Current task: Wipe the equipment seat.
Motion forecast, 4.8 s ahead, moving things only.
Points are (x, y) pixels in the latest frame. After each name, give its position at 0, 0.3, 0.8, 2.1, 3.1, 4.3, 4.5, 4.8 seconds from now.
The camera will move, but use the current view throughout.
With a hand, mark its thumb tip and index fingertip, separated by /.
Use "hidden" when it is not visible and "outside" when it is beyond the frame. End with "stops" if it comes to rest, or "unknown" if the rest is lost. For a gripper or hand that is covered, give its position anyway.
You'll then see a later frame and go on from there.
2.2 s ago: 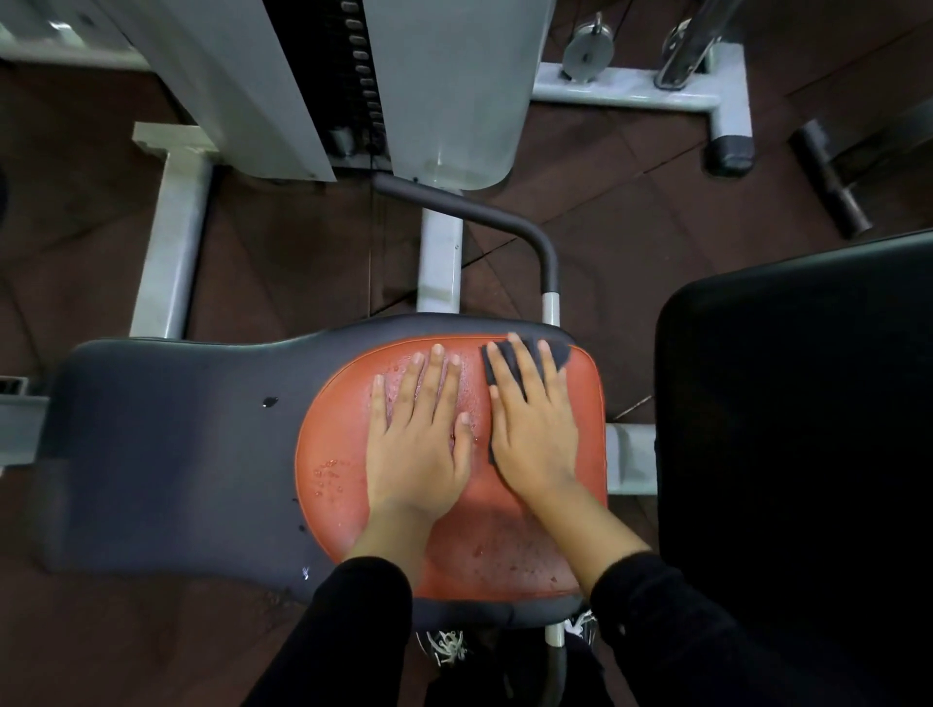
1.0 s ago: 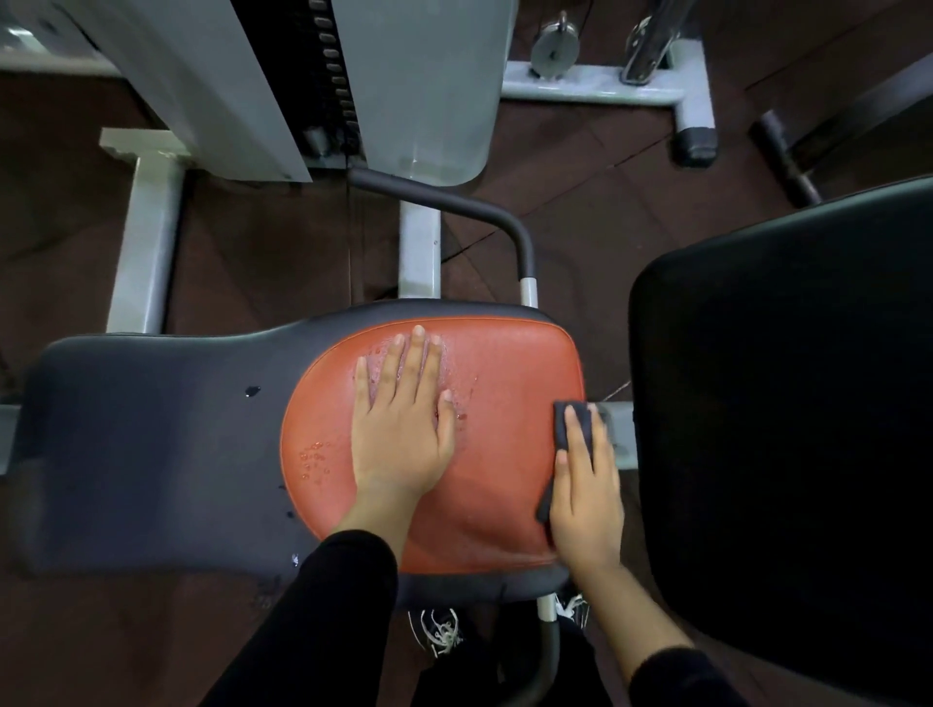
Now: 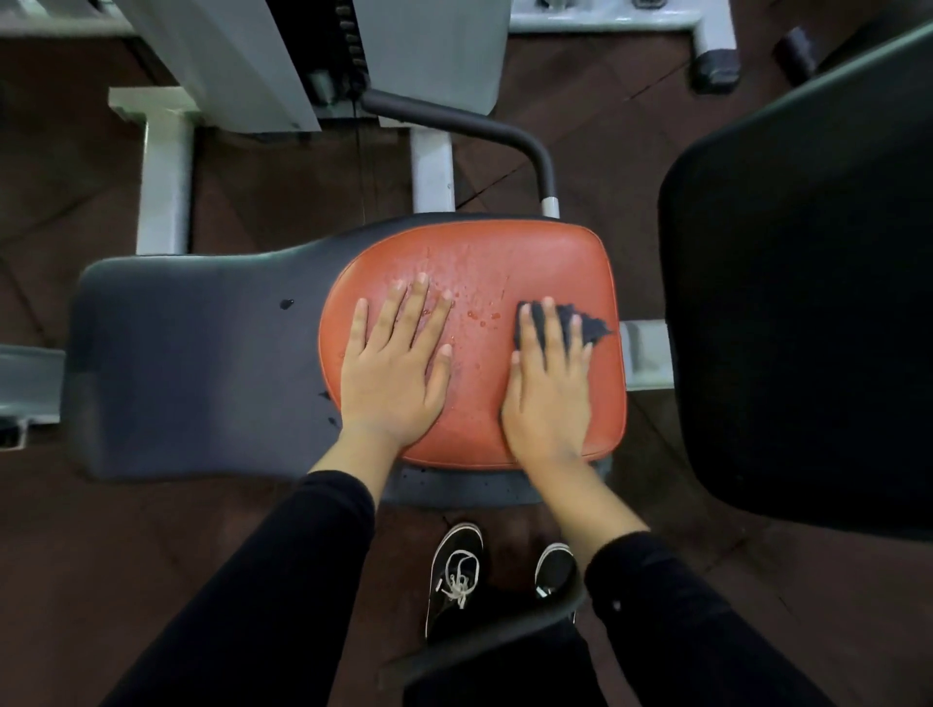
dark gray cleaning cloth: (553, 332) (587, 387) (546, 405) (509, 234) (445, 275) (489, 363) (485, 356) (425, 397)
left hand: (441, 342)/(438, 291) (440, 342)/(439, 291) (440, 343)/(438, 291) (391, 320)/(362, 275) (382, 325)/(361, 279) (387, 334)/(367, 282) (383, 336)/(370, 285) (375, 333)/(369, 283)
right hand: (523, 353)/(529, 308) (569, 420)/(563, 372) (529, 447)/(519, 398) (494, 241)/(486, 206) (437, 310)/(418, 269) (471, 394)/(462, 347) (462, 382)/(458, 336) (414, 442)/(390, 400)

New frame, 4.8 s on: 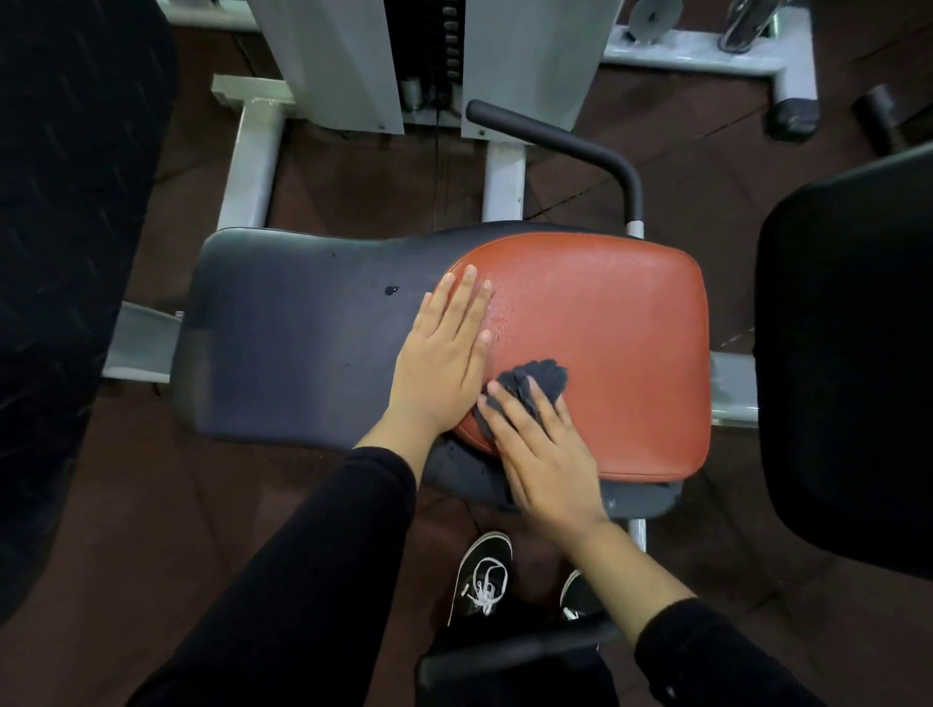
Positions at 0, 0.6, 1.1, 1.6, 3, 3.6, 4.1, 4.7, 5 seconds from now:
dark gray cleaning cloth: (522, 395) (518, 415) (522, 332) (486, 307) (456, 281) (503, 280) (433, 341) (539, 310) (548, 306)
left hand: (482, 327)/(480, 280) (482, 325)/(482, 278) (464, 308)/(471, 270) (534, 364)/(515, 304) (476, 295)/(466, 251) (535, 325)/(539, 279) (471, 356)/(443, 315) (487, 326)/(476, 281) (479, 331)/(467, 285)
right hand: (506, 438)/(487, 393) (519, 458)/(488, 423) (498, 352)/(496, 308) (558, 355)/(555, 315) (596, 368)/(559, 313) (599, 364)/(566, 312) (597, 372)/(573, 323) (526, 321)/(543, 274) (528, 323)/(535, 273)

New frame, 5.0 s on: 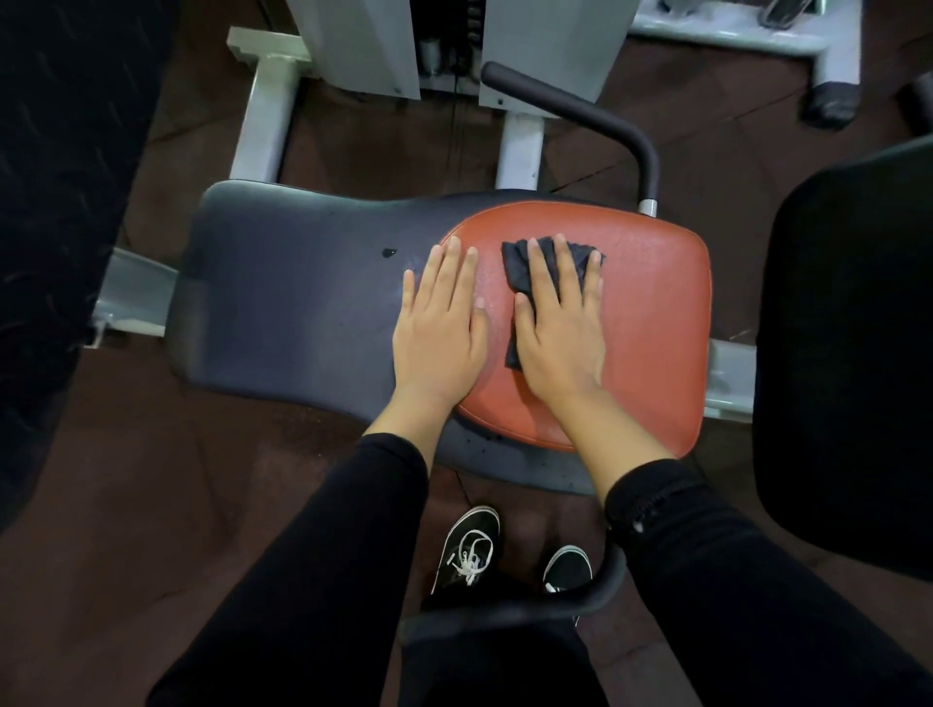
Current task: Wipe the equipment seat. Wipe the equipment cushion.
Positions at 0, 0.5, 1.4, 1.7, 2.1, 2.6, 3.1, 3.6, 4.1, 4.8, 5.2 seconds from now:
dark gray cleaning cloth: (545, 277) (516, 299) outside hidden hidden hidden hidden hidden hidden outside outside
left hand: (472, 298)/(464, 251) (479, 325)/(469, 286) unknown
right hand: (523, 294)/(534, 242) (542, 321)/(529, 261) outside unknown

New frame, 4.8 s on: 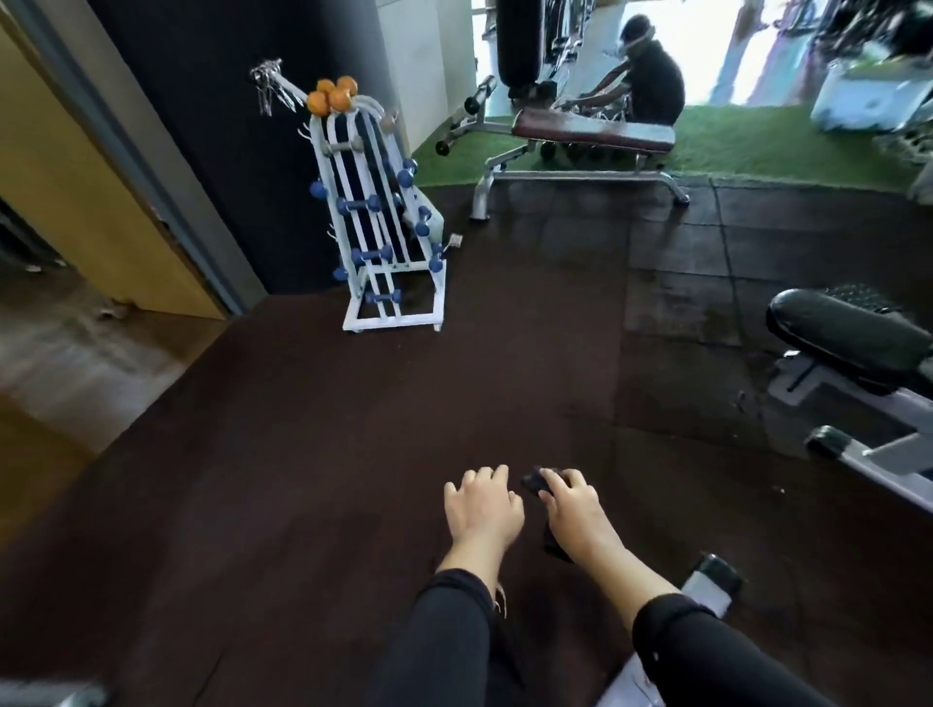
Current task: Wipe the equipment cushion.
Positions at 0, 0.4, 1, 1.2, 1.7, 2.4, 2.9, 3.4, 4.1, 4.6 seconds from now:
dark gray cleaning cloth: (539, 485) (551, 371) (640, 265) (665, 248) (748, 224) (856, 270) (901, 342) (888, 347) (905, 372) (903, 357)
left hand: (512, 488)/(504, 464) (524, 361)/(525, 349) (623, 251)/(624, 245) (645, 232)/(646, 229) (736, 199)/(743, 199) (856, 238)/(870, 242) (867, 326)/(889, 328) (885, 344)/(910, 346) stops
right hand: (543, 490)/(540, 467) (552, 376)/(558, 363) (641, 269)/(649, 264) (665, 250)/(673, 246) (746, 224)/(760, 225) (849, 270)/(867, 274) (893, 343)/(912, 347) (886, 345)/(893, 342) (913, 365)/(926, 364) (899, 351)/(913, 350)

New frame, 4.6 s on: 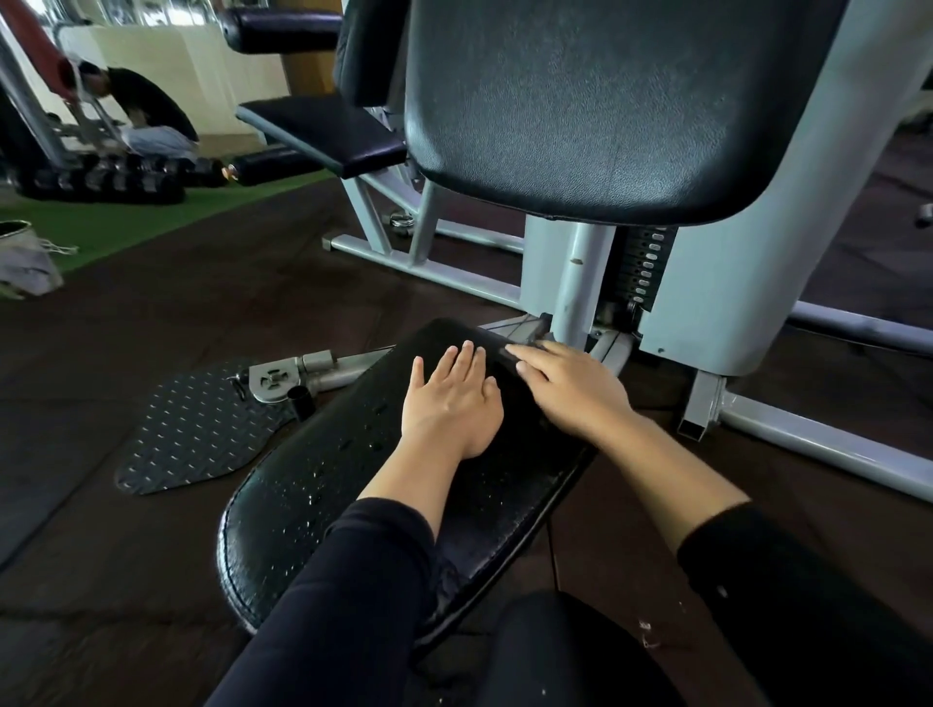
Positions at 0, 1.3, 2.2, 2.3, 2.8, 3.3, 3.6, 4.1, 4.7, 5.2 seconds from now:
dark gray cleaning cloth: (534, 360) (458, 365) (452, 344) (412, 348) (469, 338) (461, 344) (529, 393) (479, 422) (497, 409) (555, 421)
left hand: (486, 375)/(476, 342) (400, 382)/(372, 353) (402, 382)/(378, 350) (401, 381)/(377, 350) (400, 380)/(378, 349) (403, 379)/(381, 350) (403, 393)/(384, 361) (397, 436)/(390, 392) (388, 435)/(387, 390) (387, 434)/(389, 389)
right hand: (523, 359)/(509, 342) (455, 371)/(425, 354) (448, 355)/(421, 341) (407, 353)/(380, 344) (467, 341)/(446, 330) (458, 342)/(439, 330) (517, 413)/(491, 383) (455, 443)/(431, 418) (485, 427)/(454, 402) (543, 448)/(509, 419)

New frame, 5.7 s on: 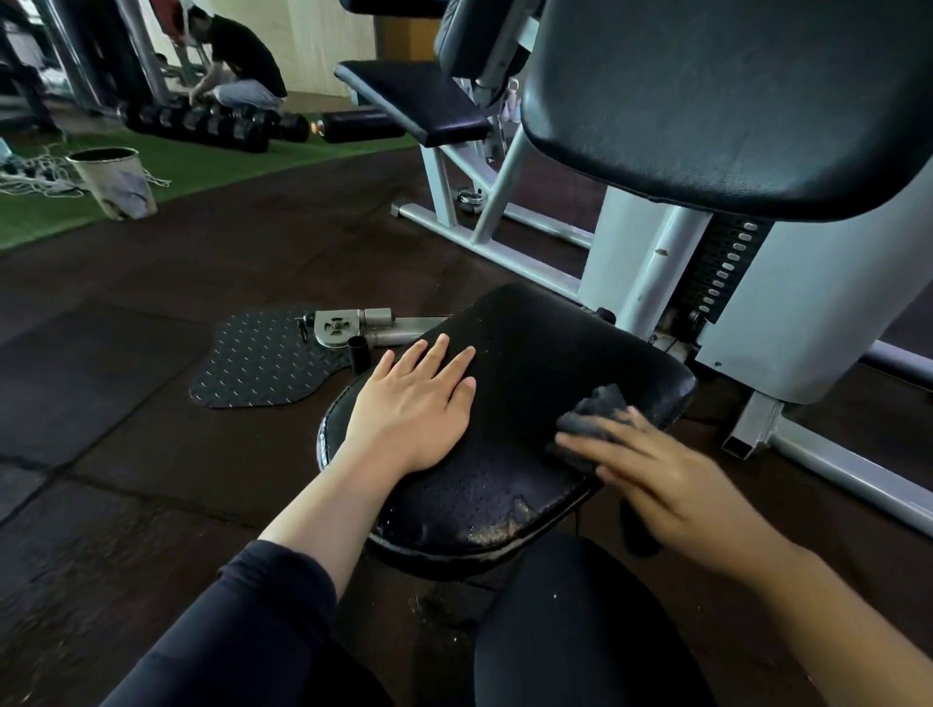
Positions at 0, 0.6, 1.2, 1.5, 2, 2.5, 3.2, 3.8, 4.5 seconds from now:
dark gray cleaning cloth: (595, 426) (506, 371) (455, 308) (486, 332) (467, 305) (430, 312) (516, 397) (468, 480) (478, 508)
left hand: (468, 372)/(472, 335) (437, 366)/(411, 329) (421, 367)/(394, 337) (426, 367)/(395, 333) (428, 367)/(396, 332) (424, 370)/(393, 339) (424, 410)/(430, 361) (397, 417)/(420, 373) (396, 419)/(418, 371)
right hand: (598, 463)/(557, 431) (495, 394)/(462, 372) (442, 308)/(426, 305) (473, 337)/(455, 319) (458, 301)/(442, 295) (416, 319)/(400, 311) (507, 419)/(492, 376) (465, 537)/(425, 495) (495, 566)/(438, 548)

